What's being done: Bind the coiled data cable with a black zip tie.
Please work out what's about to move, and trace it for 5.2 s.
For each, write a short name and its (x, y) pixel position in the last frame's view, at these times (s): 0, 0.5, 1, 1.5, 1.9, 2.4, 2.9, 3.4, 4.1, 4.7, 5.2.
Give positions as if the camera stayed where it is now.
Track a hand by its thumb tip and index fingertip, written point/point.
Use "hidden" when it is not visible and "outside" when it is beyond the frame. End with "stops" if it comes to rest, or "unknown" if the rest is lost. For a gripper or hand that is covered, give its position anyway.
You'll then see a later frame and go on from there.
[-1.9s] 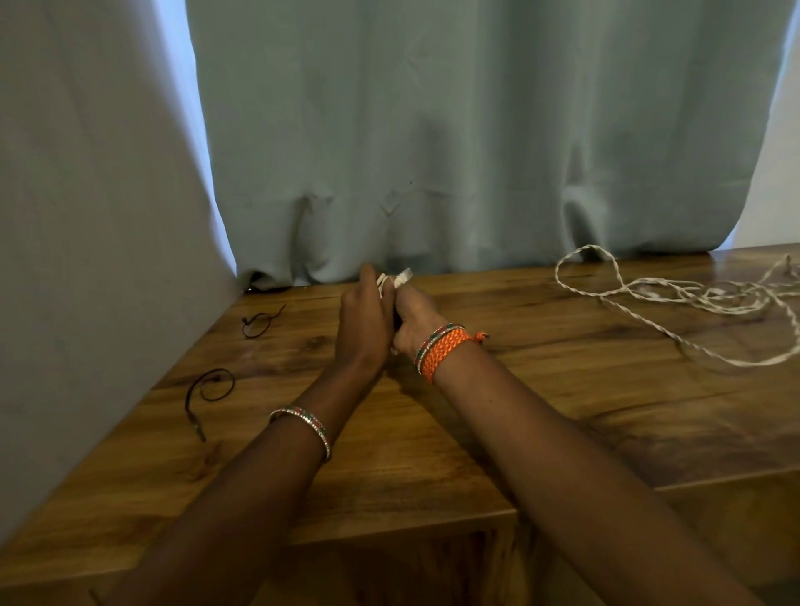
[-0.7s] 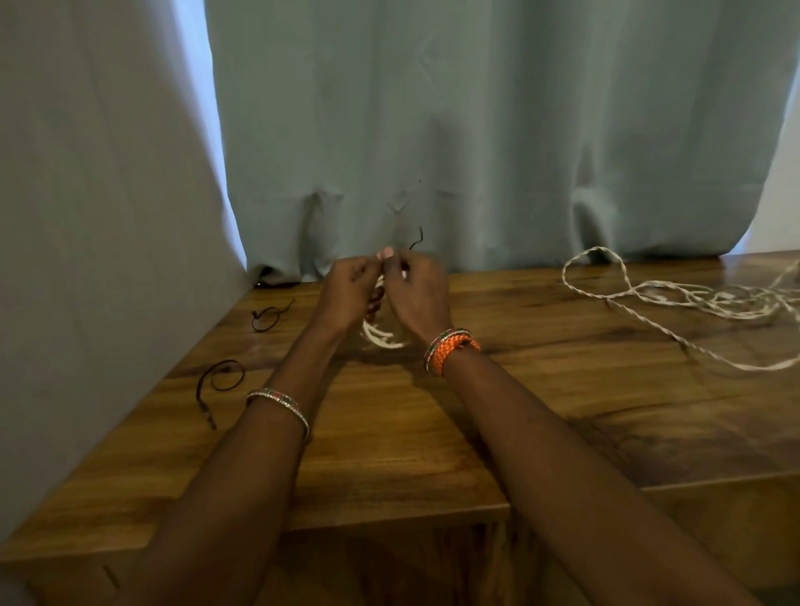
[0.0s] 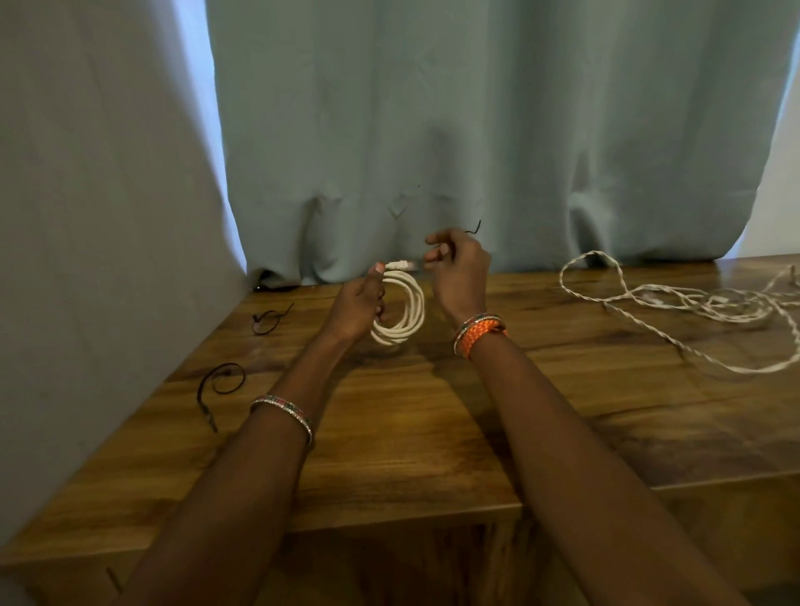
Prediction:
coiled white data cable: (398, 306) (360, 305) (349, 301) (363, 292) (362, 303) (365, 305) (362, 325) (363, 325) (384, 326) (378, 322) (374, 324)
thin black zip tie: (468, 234) (370, 262) hidden hidden hidden hidden hidden (364, 293) (382, 289) stops
left hand: (378, 261)/(381, 296) (332, 257)/(347, 303) (330, 257)/(340, 298) (346, 244)/(352, 266) (346, 259)/(361, 290) (353, 264)/(368, 287) (340, 282)/(336, 274) (346, 276)/(347, 276) (374, 268)/(367, 268) (376, 268)/(376, 270) (387, 269)/(385, 268)
right hand: (446, 257)/(431, 242) (385, 279)/(381, 282) (366, 313)/(363, 312) (372, 289)/(362, 291) (367, 317)/(372, 309) (370, 318)/(375, 314) (367, 316)/(362, 311) (381, 287)/(366, 287) (385, 270)/(398, 249) (379, 268)/(384, 253) (390, 273)/(388, 266)

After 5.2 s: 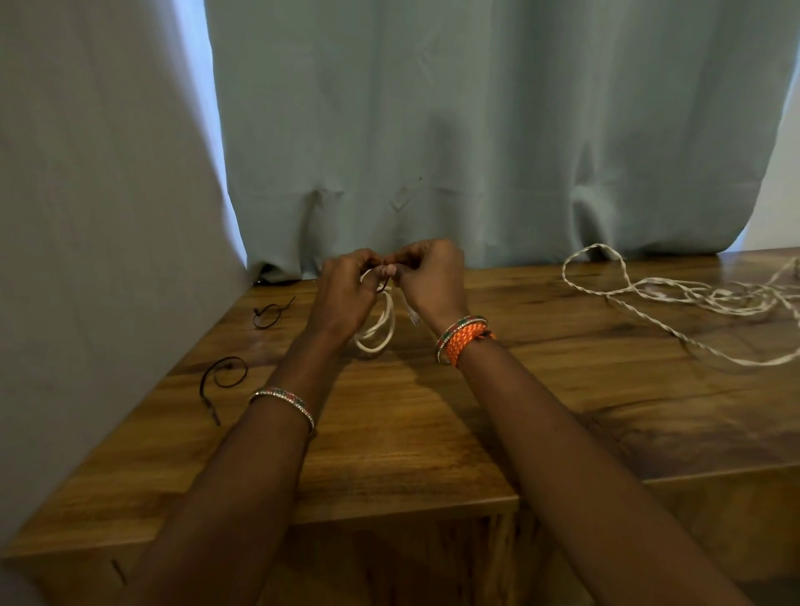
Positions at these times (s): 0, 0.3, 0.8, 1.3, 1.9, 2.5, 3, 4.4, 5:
coiled white data cable: (376, 317) (376, 324) (371, 325) (380, 329) (393, 307) (386, 307) (376, 297) (387, 310) (381, 310)
thin black zip tie: (381, 282) (383, 291) (380, 293) (392, 282) (408, 269) (390, 271) (372, 265) (384, 275) (382, 273)
left hand: (389, 262)/(387, 260) (396, 270)/(380, 268) (393, 275)/(380, 269) (400, 285)/(390, 273) (404, 254)/(406, 264) (384, 254)/(386, 261) (360, 250)/(361, 256) (376, 256)/(381, 259) (375, 263)/(385, 265)
right hand: (393, 265)/(390, 259) (395, 274)/(394, 269) (391, 278)/(389, 276) (401, 269)/(399, 282) (422, 249)/(414, 256) (402, 256)/(401, 253) (403, 256)/(397, 253) (393, 255)/(397, 251) (389, 263)/(389, 260)

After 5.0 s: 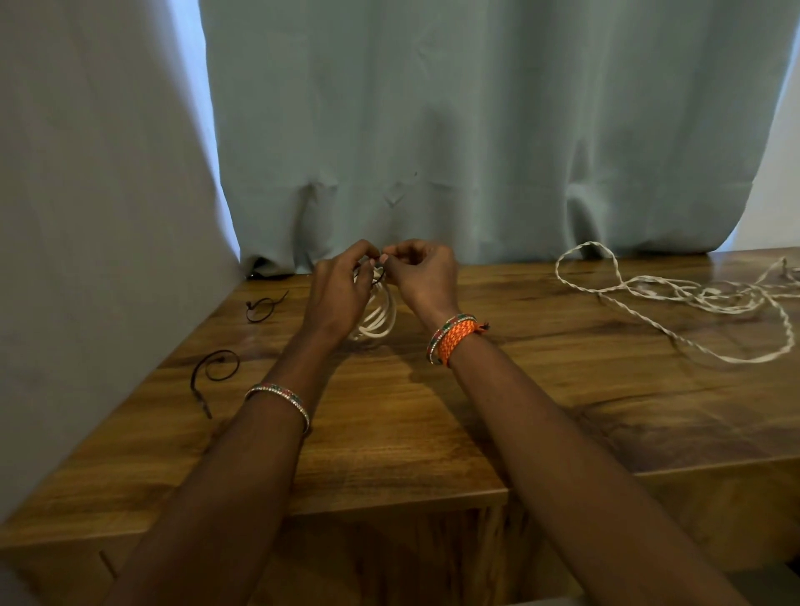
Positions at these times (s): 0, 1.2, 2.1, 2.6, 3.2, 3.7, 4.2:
coiled white data cable: (375, 305) (377, 310) (376, 315) (372, 316) (389, 342) (387, 316) (377, 280)
thin black zip tie: (376, 267) (382, 272) (385, 280) (385, 281) (387, 308) (383, 277) (364, 260)
left hand: (370, 258)/(379, 259) (379, 252)/(385, 260) (388, 264)/(385, 274) (385, 268)/(388, 271) (399, 285)/(397, 302) (379, 264)/(383, 265) (365, 255)/(369, 256)
right hand: (383, 257)/(383, 254) (384, 250)/(391, 259) (387, 253)/(392, 258) (390, 253)/(390, 255) (420, 270)/(420, 282) (377, 294)/(384, 273) (377, 272)/(382, 273)

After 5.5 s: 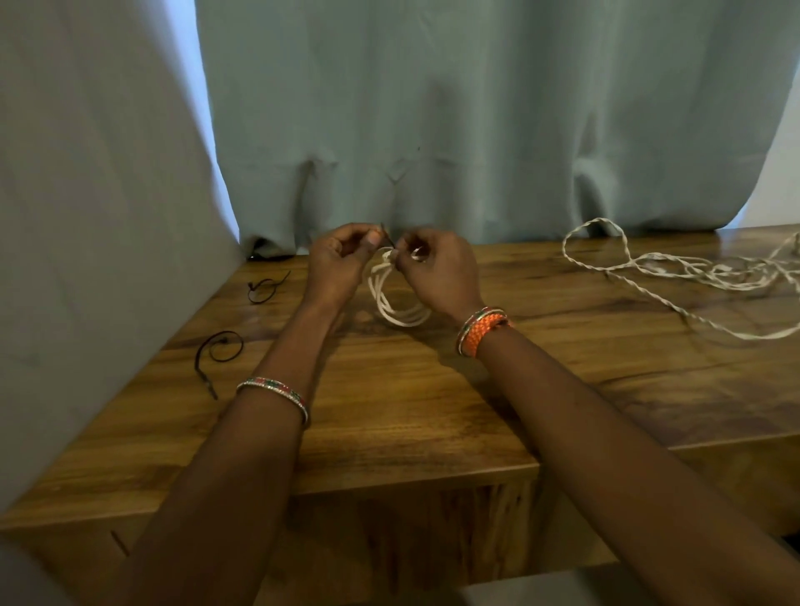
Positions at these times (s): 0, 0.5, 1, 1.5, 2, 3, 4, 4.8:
coiled white data cable: (399, 290) (390, 284) (388, 289) (396, 306) (393, 308) (400, 319) (402, 319) (408, 311)
thin black zip tie: (390, 244) (399, 230) (393, 238) (408, 266) (408, 273) (419, 283) (421, 286) (423, 276)
left hand: (375, 236)/(376, 230) (399, 252)/(400, 252) (395, 260)/(394, 263) (408, 278)/(406, 277) (407, 284)/(405, 282) (418, 296)/(416, 298) (422, 298)/(418, 299) (423, 289)/(421, 286)
right hand: (393, 248)/(397, 252) (397, 237)/(396, 234) (394, 231)/(395, 215) (415, 256)/(400, 250) (412, 264)/(403, 266) (411, 275)/(418, 272) (425, 282)/(414, 278) (437, 266)/(424, 262)

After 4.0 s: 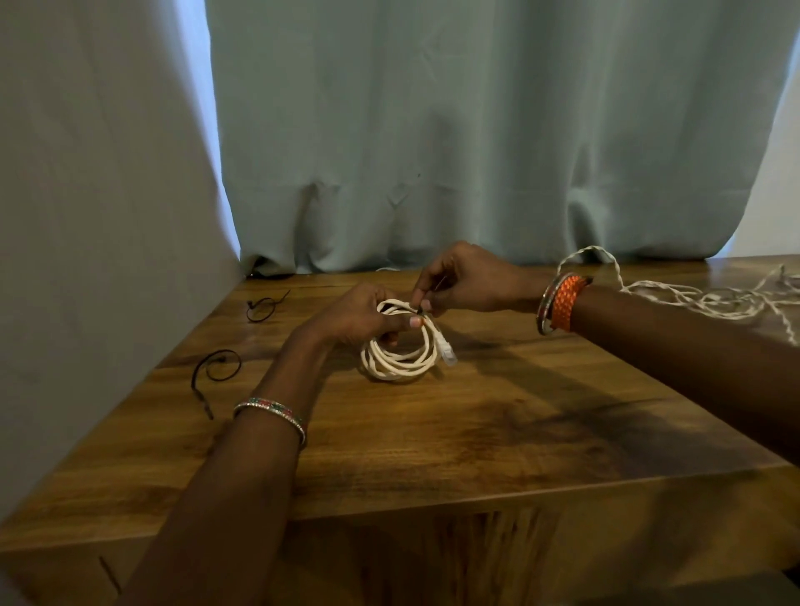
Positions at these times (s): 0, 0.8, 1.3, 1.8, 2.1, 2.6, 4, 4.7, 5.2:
coiled white data cable: (400, 341) (405, 334) (403, 314) (404, 321) (412, 338) (412, 341) (276, 318) (232, 327) (207, 359)
thin black zip tie: (419, 310) (421, 300) (408, 276) (404, 285) (406, 303) (414, 317) (291, 293) (242, 301) (235, 318)
curled black zip tie: (214, 371) (214, 371) (214, 371) (214, 371) (214, 371) (214, 371) (207, 372) (109, 294) (107, 296)
left hand: (420, 321)/(416, 322) (421, 312)/(419, 310) (406, 274)/(408, 269) (398, 269)/(404, 276) (397, 265)/(408, 277) (366, 266)/(382, 268) (194, 343)/(200, 325) (103, 284)/(124, 276) (107, 285)/(126, 272)
right hand: (423, 305)/(412, 301) (435, 290)/(422, 286) (418, 303)/(417, 292) (409, 296)/(416, 282) (407, 306)/(406, 289) (407, 331)/(388, 310) (279, 304)/(273, 286) (232, 313)/(238, 292) (191, 347)/(211, 334)

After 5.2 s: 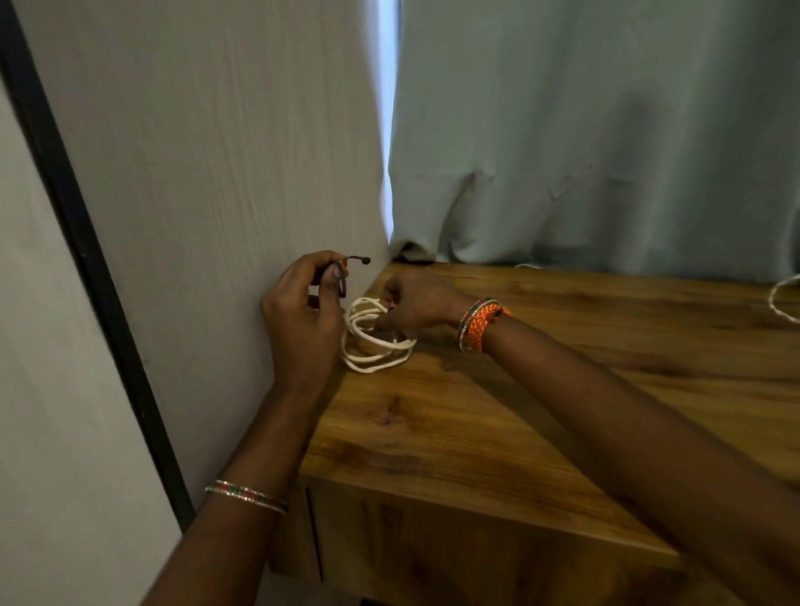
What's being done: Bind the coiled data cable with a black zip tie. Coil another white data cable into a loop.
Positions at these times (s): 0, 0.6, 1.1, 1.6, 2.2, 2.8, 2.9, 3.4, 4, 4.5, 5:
coiled white data cable: (375, 335) (393, 337) stops
thin black zip tie: (401, 301) (391, 321) stops
curled black zip tie: (340, 274) (355, 281) (447, 308) (441, 312) stops
twisted white data cable: (782, 299) (782, 299) (782, 299) (782, 299) outside outside outside outside outside (714, 347) (727, 348)
left hand: (328, 262)/(343, 253) (342, 273)/(358, 266) (448, 285)/(448, 284) (427, 304)/(424, 295) (710, 315)/(737, 307) (710, 347)/(732, 308) (708, 339)/(728, 295) (662, 305)/(647, 312) (653, 305)/(660, 292) (589, 277)/(579, 266) (627, 283)/(613, 257)
right hand: (365, 323)/(380, 313) (418, 280)/(416, 284) (478, 294)/(466, 291) (518, 335)/(504, 335) outside outside (796, 386)/outside outside (702, 331)/(702, 332) (770, 360)/(783, 376) (728, 332)/(708, 306)

